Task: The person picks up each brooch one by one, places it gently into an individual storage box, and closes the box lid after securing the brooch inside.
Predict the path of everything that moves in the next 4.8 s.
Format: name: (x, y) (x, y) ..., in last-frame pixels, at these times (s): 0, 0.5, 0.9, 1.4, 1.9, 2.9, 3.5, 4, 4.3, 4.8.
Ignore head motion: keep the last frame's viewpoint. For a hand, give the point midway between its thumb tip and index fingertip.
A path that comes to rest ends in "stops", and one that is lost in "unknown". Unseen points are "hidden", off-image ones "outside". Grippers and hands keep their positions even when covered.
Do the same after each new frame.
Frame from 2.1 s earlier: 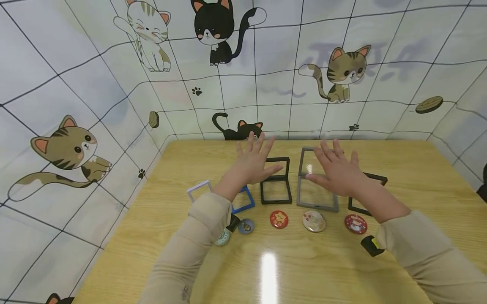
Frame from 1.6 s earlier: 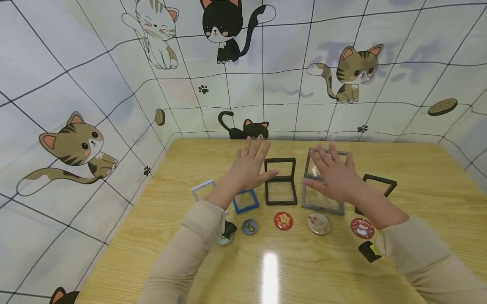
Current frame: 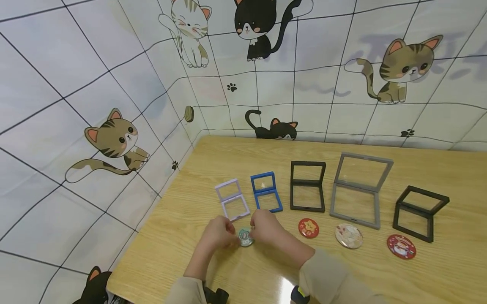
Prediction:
teal round brooch: (245, 237) (245, 238) (245, 237) (245, 234) (241, 225) (236, 213) (234, 209) stops
left hand: (239, 239) (242, 243) (242, 241) (241, 235) (238, 224) (233, 213) (231, 210) stops
right hand: (258, 234) (253, 238) (254, 237) (252, 233) (249, 224) (245, 212) (242, 208) stops

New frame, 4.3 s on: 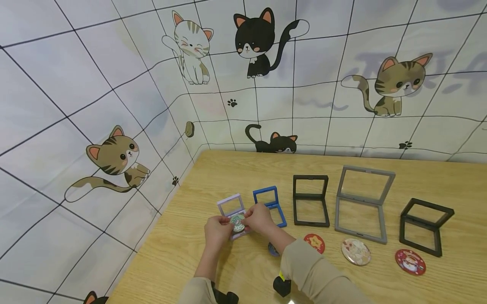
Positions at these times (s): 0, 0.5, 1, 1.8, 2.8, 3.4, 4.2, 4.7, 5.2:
left hand: (234, 224) (234, 223) (235, 224) (235, 224) (235, 225) (233, 225) (221, 204) stops
right hand: (246, 222) (246, 221) (246, 223) (247, 223) (246, 223) (248, 225) (254, 234) stops

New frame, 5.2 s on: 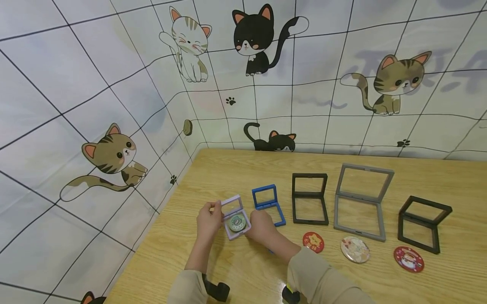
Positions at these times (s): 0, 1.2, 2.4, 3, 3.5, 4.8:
left hand: (223, 204) (233, 219) (235, 223) stops

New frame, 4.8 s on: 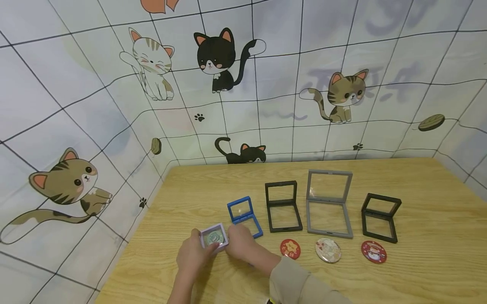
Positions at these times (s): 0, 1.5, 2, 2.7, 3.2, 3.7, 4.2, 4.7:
blue round brooch: hidden (253, 258) (252, 258) (252, 250) (250, 241) (249, 230) stops
left hand: (211, 239) (252, 260) (251, 260) (250, 251) (248, 241) (246, 231) (245, 227) (244, 227)
right hand: (234, 246) (260, 260) (260, 259) (261, 252) (259, 242) (257, 232) (256, 228) (256, 228)

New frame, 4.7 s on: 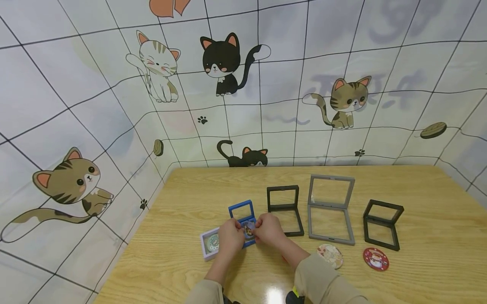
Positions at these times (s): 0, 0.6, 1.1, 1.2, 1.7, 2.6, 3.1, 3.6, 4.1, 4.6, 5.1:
blue storage box: (245, 221) (245, 221) (245, 221) (245, 221) (245, 221) (245, 221) (245, 221) (245, 221) (245, 223) (247, 227) (249, 230)
left hand: (245, 230) (245, 231) (246, 231) (246, 232) (244, 233) (246, 234) (242, 230) (234, 208) (239, 214) (243, 219) (246, 225)
right hand: (257, 231) (257, 232) (257, 232) (257, 232) (257, 232) (257, 232) (261, 231) (263, 242) stops

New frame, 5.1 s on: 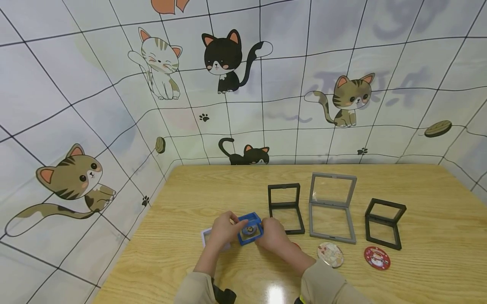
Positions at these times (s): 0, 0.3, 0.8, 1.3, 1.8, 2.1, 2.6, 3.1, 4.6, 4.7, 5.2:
red brooch with yellow star: (296, 247) (296, 247) (296, 247) (296, 247) (296, 247) (296, 247) (296, 247) (296, 247) (292, 257) (292, 256) (291, 251)
left hand: (246, 223) (246, 224) (248, 230) (249, 233) (249, 232) (249, 232) (249, 232) (250, 232) (289, 256) (289, 255) (286, 249)
right hand: (262, 238) (262, 238) (263, 238) (263, 238) (263, 239) (263, 239) (263, 239) (269, 236) (299, 255) (299, 254) (298, 251)

